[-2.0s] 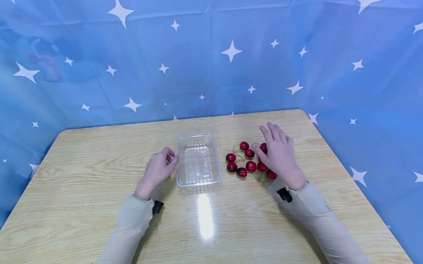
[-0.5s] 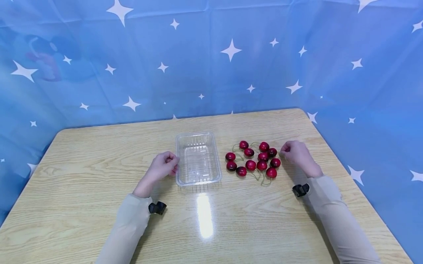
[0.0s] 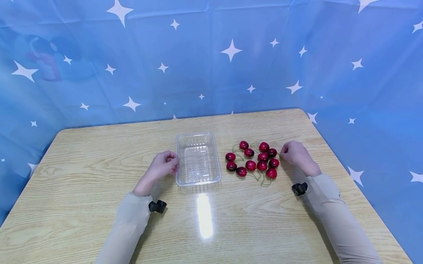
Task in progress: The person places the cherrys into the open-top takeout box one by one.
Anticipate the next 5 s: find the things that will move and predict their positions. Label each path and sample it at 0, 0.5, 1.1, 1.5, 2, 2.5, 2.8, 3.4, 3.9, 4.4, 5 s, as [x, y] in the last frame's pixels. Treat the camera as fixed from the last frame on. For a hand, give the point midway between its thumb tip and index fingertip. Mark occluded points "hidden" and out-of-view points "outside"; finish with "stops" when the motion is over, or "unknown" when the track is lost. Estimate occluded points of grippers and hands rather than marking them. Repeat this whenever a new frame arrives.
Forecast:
pair of red cherries joined by stems: [273, 158] [272, 156] [271, 154] [270, 153] [271, 149] [267, 147] [262, 145] [253, 143] [245, 141] [230, 141] [210, 142]
right hand: [288, 156] [289, 155] [291, 154] [291, 153] [292, 149] [288, 145] [283, 144] [273, 141] [264, 139] [250, 137] [231, 138]

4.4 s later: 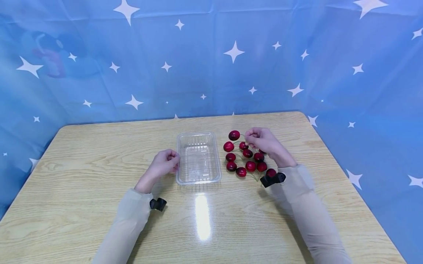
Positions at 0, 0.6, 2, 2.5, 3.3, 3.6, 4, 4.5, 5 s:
pair of red cherries joined by stems: [231, 141] [212, 142] [190, 152] stops
right hand: [251, 138] [231, 138] [208, 147] [207, 144] [214, 138] [219, 136] [227, 135] [237, 134] [245, 133]

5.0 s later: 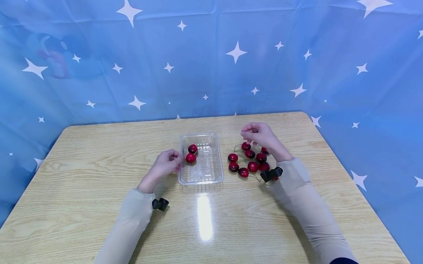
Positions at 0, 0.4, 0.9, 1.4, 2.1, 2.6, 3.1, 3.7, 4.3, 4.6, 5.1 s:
right hand: [248, 133] [254, 134] [260, 138] [262, 141] [262, 144] [259, 146] [261, 143] [258, 144] [264, 141] [267, 140] [270, 136]

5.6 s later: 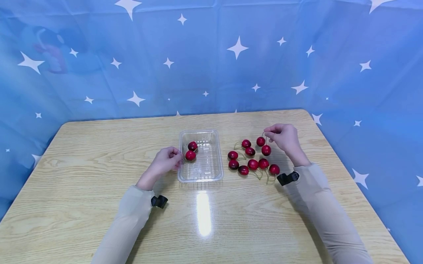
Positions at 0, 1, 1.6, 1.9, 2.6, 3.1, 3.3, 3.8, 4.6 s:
pair of red cherries joined by stems: [263, 146] [252, 141] [241, 139] [235, 139] [216, 140] [210, 145] [209, 146] [210, 148] [208, 149]
right hand: [271, 132] [263, 127] [252, 124] [247, 123] [228, 125] [222, 132] [220, 134] [219, 138] [222, 136]

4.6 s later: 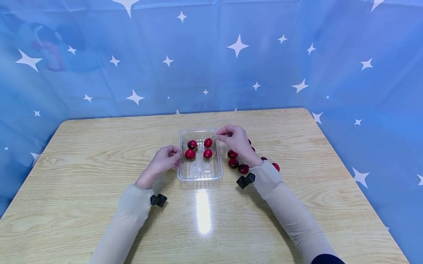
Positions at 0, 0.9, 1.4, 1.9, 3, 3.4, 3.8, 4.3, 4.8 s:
right hand: [222, 135] [244, 130] [254, 136] [264, 141] [275, 165] [276, 173] [276, 178] stops

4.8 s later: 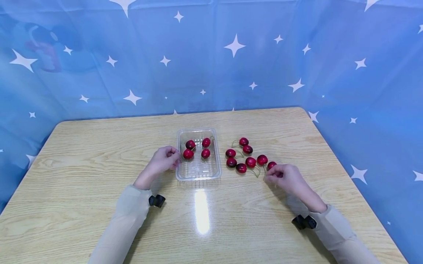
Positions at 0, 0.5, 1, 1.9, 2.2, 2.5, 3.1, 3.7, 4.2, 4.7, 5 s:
pair of red cherries joined by stems: [267, 163] [265, 165] [263, 158] [250, 150] [244, 146] [237, 145] [223, 144] [206, 150] [195, 157] [193, 161] [191, 163]
right hand: [272, 178] [279, 165] [280, 157] [271, 151] [266, 148] [259, 147] [245, 146] [226, 150] [212, 157] [206, 161] [203, 163]

